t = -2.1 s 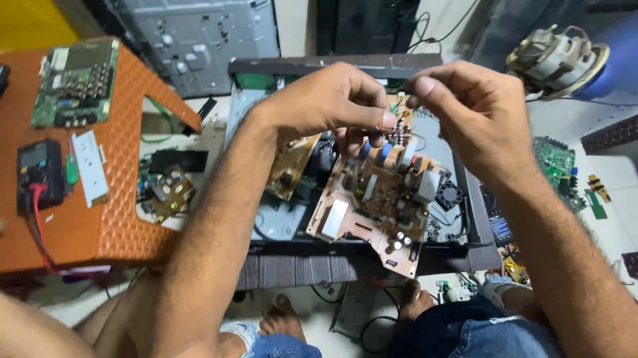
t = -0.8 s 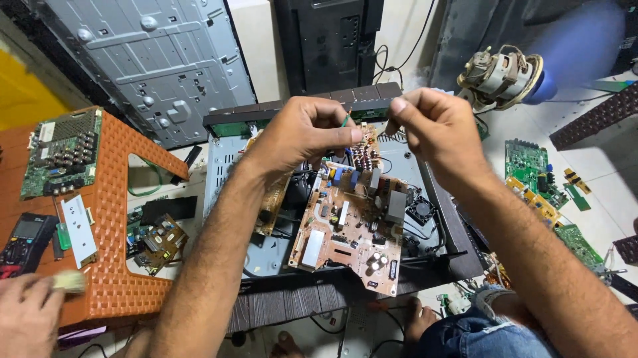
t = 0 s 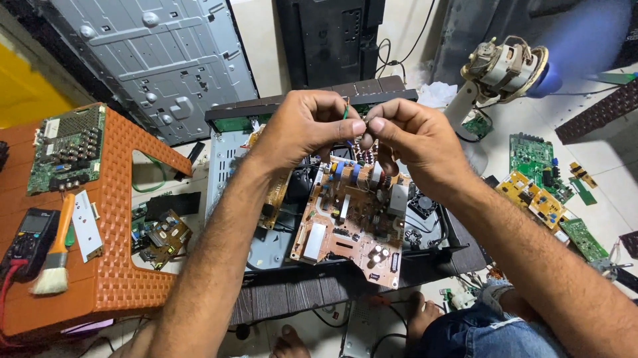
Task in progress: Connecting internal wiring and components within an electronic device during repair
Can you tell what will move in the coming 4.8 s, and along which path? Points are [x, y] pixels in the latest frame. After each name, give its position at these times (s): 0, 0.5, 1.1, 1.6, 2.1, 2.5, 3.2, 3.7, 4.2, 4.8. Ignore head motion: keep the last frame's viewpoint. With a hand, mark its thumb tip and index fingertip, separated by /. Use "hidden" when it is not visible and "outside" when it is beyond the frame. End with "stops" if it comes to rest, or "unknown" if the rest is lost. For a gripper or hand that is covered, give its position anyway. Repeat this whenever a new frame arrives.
bunch of thin colored wires: [357, 120] [363, 118] [364, 121] [363, 124] [359, 137] [354, 133] [348, 138] [343, 145] [339, 148] [333, 155]
left hand: [363, 127]/[360, 122] [368, 128]/[365, 101] [366, 127]/[367, 108] [357, 114]/[353, 108] [354, 134]/[356, 116] [351, 137]/[355, 116] [338, 126]/[342, 118] [336, 127]/[334, 128] [328, 130]/[323, 131] [325, 133]/[310, 141]
right hand: [371, 121]/[366, 119] [375, 122]/[369, 119] [371, 123]/[366, 121] [375, 125]/[370, 123] [373, 129]/[364, 129] [369, 127]/[363, 127] [370, 132]/[364, 131] [363, 139]/[357, 138] [363, 148]/[353, 146] [360, 153]/[351, 148]

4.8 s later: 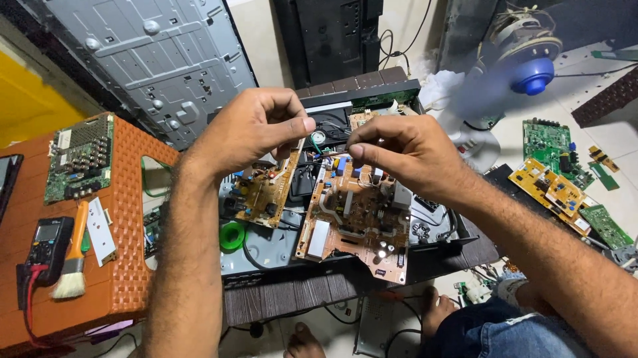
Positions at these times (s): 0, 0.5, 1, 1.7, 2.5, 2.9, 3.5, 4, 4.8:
bunch of thin colored wires: [327, 150] [324, 152] [324, 155] [331, 151] [337, 153] [338, 151] [342, 139] [353, 132] [372, 116]
left hand: [317, 128]/[304, 137] [311, 130]/[295, 143] [310, 130]/[300, 144] [326, 147]/[331, 136] [332, 151]/[339, 146] [335, 148]/[336, 151] [332, 131]/[337, 121] [320, 103]/[319, 120] [370, 126]/[368, 115]
right hand: [354, 147]/[345, 143] [351, 148]/[342, 145] [351, 153]/[344, 151] [348, 151]/[341, 148] [348, 153]/[340, 149] [348, 156]/[342, 154] [359, 143]/[350, 139] [369, 132]/[361, 130] [373, 113]/[369, 107]

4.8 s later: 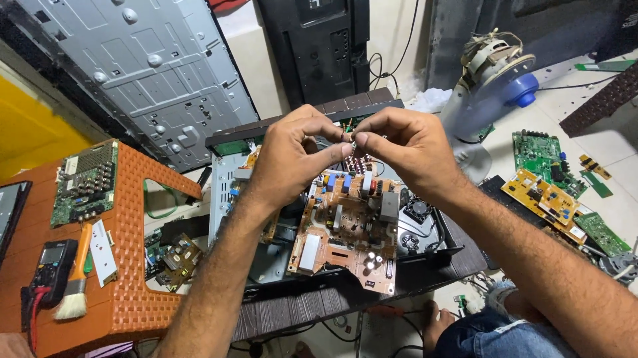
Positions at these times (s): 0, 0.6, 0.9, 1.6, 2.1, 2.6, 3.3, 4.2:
bunch of thin colored wires: [352, 137] [349, 135] [338, 140] [342, 142] [358, 124] [364, 124] [352, 109] [374, 133]
left hand: [351, 146]/[349, 136] [348, 142]/[348, 142] [340, 140]/[343, 152] [339, 131]/[338, 110] [358, 130]/[356, 108] [362, 128]/[359, 117] [343, 104]/[343, 100] [368, 134]/[374, 130]
right hand: [352, 134]/[348, 129] [350, 134]/[346, 127] [342, 148]/[333, 142] [346, 145]/[346, 140] [366, 119]/[365, 117] [369, 121]/[367, 120] [362, 124]/[359, 116] [371, 135]/[377, 126]

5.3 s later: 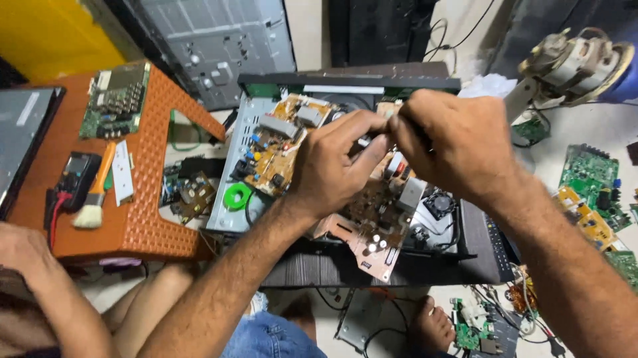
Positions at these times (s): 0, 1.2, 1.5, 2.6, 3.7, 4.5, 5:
bunch of thin colored wires: [388, 129] [400, 128] [397, 145] [396, 145] [394, 140] stops
left hand: [385, 137]/[393, 128] [392, 125]/[397, 136] [396, 138]/[400, 141] [388, 121]/[397, 125] [388, 127]/[399, 124] [392, 132]/[398, 131] [390, 130]/[397, 123]
right hand: [399, 115]/[424, 135] [412, 127]/[408, 112] [403, 135]/[405, 128] [398, 146]/[398, 139] [398, 151]/[394, 149] [396, 144]/[403, 126] [390, 155]/[401, 127]

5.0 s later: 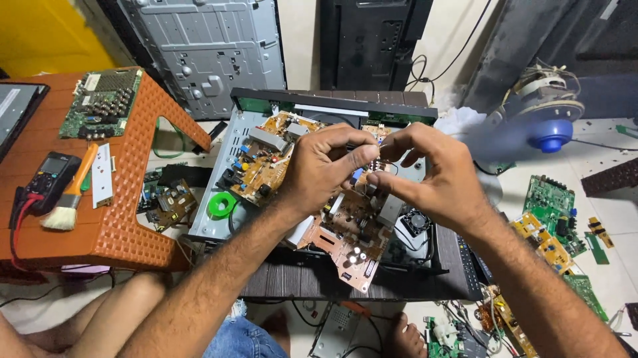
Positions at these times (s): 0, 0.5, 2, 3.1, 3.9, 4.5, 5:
bunch of thin colored wires: [377, 157] [380, 156] [381, 165] [384, 163] stops
left hand: [373, 150]/[380, 144] [374, 148]/[379, 144] [379, 160]/[382, 158] [378, 159]/[386, 155] [374, 164]/[380, 155] [381, 165]/[392, 159] [371, 164]/[381, 169]
right hand: [372, 172]/[383, 148] [376, 159]/[385, 149] [383, 169]/[393, 167] [388, 157]/[387, 154] [386, 158]/[387, 161] [396, 162]/[403, 178] [397, 157]/[403, 174]

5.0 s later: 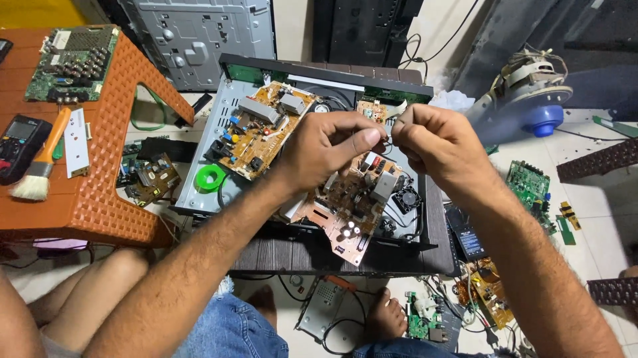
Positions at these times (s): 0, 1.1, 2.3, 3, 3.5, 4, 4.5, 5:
bunch of thin colored wires: [387, 136] [388, 142] [376, 125] [384, 137] [379, 133] stops
left hand: [372, 135]/[381, 141] [379, 142]/[385, 136] [372, 121]/[376, 116] [380, 140]/[384, 133] [378, 127]/[379, 120] [382, 142]/[384, 133] [379, 127]/[387, 121] [376, 130]/[383, 120]
right hand: [397, 129]/[403, 146] [392, 127]/[395, 141] [378, 131]/[377, 136] [386, 128]/[391, 128] [378, 141]/[381, 144] [383, 128]/[393, 133] [388, 123]/[386, 135] [386, 128]/[384, 132]

